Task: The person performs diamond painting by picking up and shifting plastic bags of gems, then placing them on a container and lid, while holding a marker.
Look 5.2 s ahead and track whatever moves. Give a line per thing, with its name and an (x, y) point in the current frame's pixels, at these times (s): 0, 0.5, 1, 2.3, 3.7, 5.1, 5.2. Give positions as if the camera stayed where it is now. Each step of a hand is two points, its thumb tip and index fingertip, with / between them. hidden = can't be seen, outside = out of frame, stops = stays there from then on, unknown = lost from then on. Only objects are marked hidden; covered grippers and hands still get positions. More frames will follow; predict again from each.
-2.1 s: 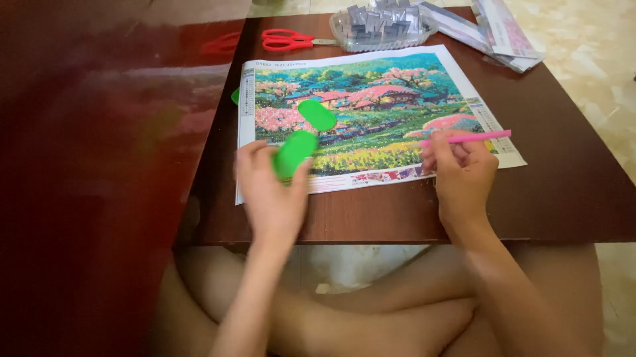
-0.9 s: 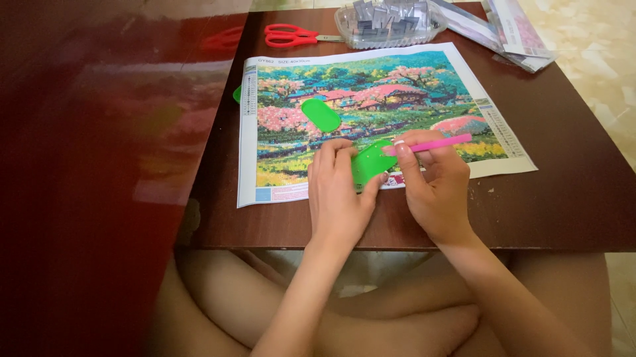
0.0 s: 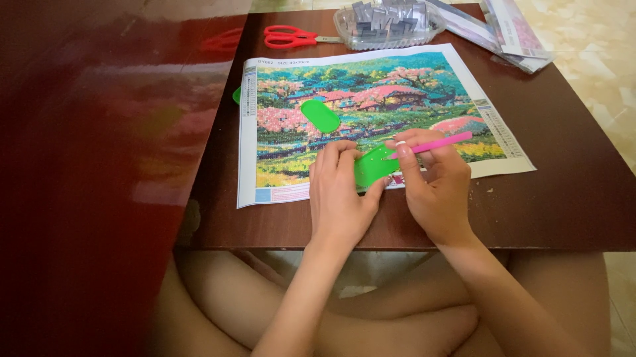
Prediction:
green oval gem tray: (376, 166) (378, 167) (377, 167) (378, 167) (395, 174) (402, 174) (403, 173)
pink applicator pen: (429, 146) (430, 146) (430, 145) (439, 142) (450, 173) stops
left hand: (385, 183)/(361, 163) (387, 184)/(362, 164) (386, 185)/(361, 163) (387, 185)/(362, 164) (403, 192)/(377, 172) (405, 192)/(390, 159) (404, 192)/(392, 157)
right hand: (404, 145)/(404, 151) (406, 146)/(405, 149) (407, 146)/(403, 149) (407, 140)/(402, 145) (410, 183)/(414, 159) (413, 191)/(413, 156) (414, 191)/(417, 156)

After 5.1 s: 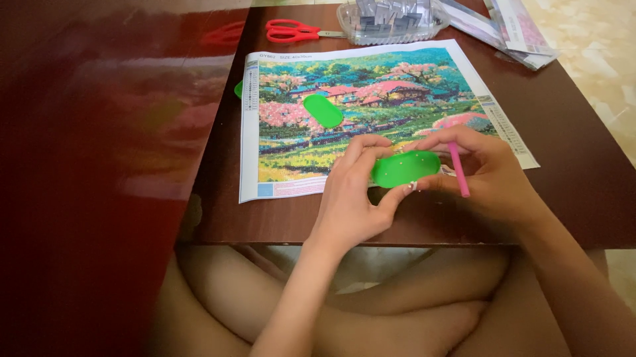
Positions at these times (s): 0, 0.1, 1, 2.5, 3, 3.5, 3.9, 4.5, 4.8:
green oval gem tray: (406, 169) (408, 168) (403, 162) (407, 133) stops
pink applicator pen: (458, 168) (460, 167) (447, 169) (444, 152) stops
left hand: (410, 187)/(395, 153) (409, 187)/(397, 152) (401, 179)/(385, 151) (366, 173)/(355, 152) (297, 167)/(263, 149) (324, 170)/(284, 151) (331, 170)/(290, 148) (335, 170)/(293, 150) (337, 169)/(296, 147)
right hand: (418, 186)/(418, 151) (419, 186)/(422, 151) (414, 180)/(415, 148) (407, 148)/(429, 133) (410, 146)/(434, 134) stops

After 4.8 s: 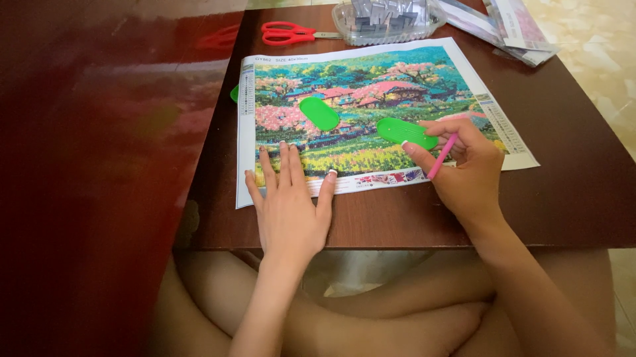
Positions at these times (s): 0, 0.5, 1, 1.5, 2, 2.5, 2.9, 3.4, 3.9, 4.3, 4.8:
left hand: (333, 173)/(292, 151) (334, 174)/(293, 152) (338, 175)/(306, 152) (339, 176)/(308, 152) (341, 179)/(317, 155) (337, 175)/(300, 153) (341, 178)/(302, 155) (343, 180)/(302, 156) (345, 179)/(311, 155) (352, 175)/(315, 151) (360, 166)/(326, 146)

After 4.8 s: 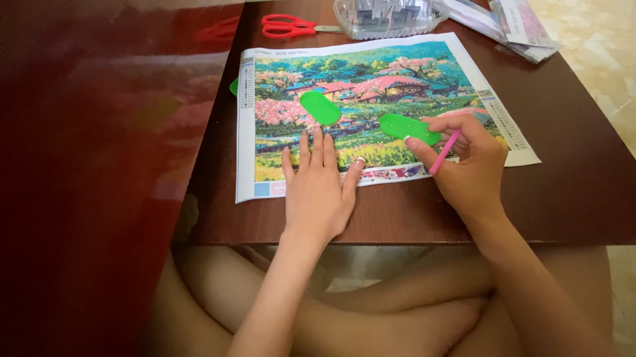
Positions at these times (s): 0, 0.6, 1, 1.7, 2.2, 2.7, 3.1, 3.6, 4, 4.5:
green oval gem tray: (409, 130) (411, 131) (410, 129) (411, 129) (420, 124) (426, 120) (426, 120) (429, 120) (435, 118) (470, 112)
pink applicator pen: (447, 148) (449, 149) (448, 148) (449, 149) (458, 147) (465, 144) (465, 143) (467, 143) (474, 138) (514, 133)
left hand: (362, 160)/(327, 140) (372, 166)/(338, 136) (381, 172)/(339, 139) (381, 174)/(339, 139) (384, 169)/(339, 137) (407, 156)/(367, 122) (407, 159)/(368, 124) (406, 157)/(369, 129) (404, 155)/(366, 127) (372, 146)/(355, 138)
right hand: (409, 141)/(433, 129) (411, 141)/(434, 129) (410, 140)/(434, 128) (411, 140)/(434, 129) (420, 135)/(446, 126) (424, 129)/(454, 125) (425, 128)/(453, 125) (428, 126)/(456, 125) (433, 124)/(461, 128) (469, 117)/(496, 122)

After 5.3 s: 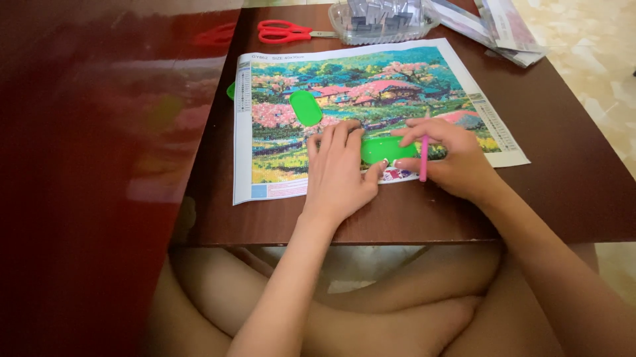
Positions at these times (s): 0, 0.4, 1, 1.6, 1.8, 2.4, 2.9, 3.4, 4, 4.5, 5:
pink applicator pen: (424, 154) (458, 118) (444, 120) (444, 105) (423, 97) (411, 98) (409, 91) (417, 121) (404, 128) (431, 108) (420, 94)
right hand: (394, 165)/(403, 145) (424, 117)/(411, 118) (420, 116)/(421, 130) (422, 100)/(416, 115) (405, 94)/(402, 106) (393, 96)/(393, 107) (389, 94)/(391, 102) (395, 115)/(398, 132) (381, 128)/(382, 137) (411, 105)/(405, 116) (406, 93)/(403, 105)

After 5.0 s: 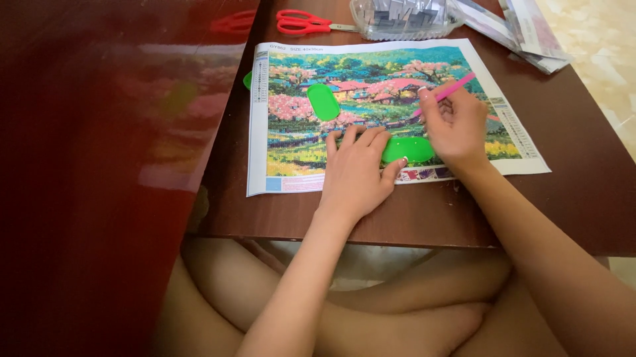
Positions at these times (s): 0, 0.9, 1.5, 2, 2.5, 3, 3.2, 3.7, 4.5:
pink applicator pen: (443, 94) (441, 89) (425, 129) (420, 135) (422, 135) (420, 135) (419, 136) (418, 138) (413, 143)
right hand: (429, 92)/(425, 105) (417, 94)/(417, 100) (409, 117)/(405, 120) (407, 123)/(403, 124) (408, 122)/(404, 125) (407, 124)/(405, 123) (406, 124)/(404, 124) (402, 127)/(397, 124) (399, 132)/(391, 124)

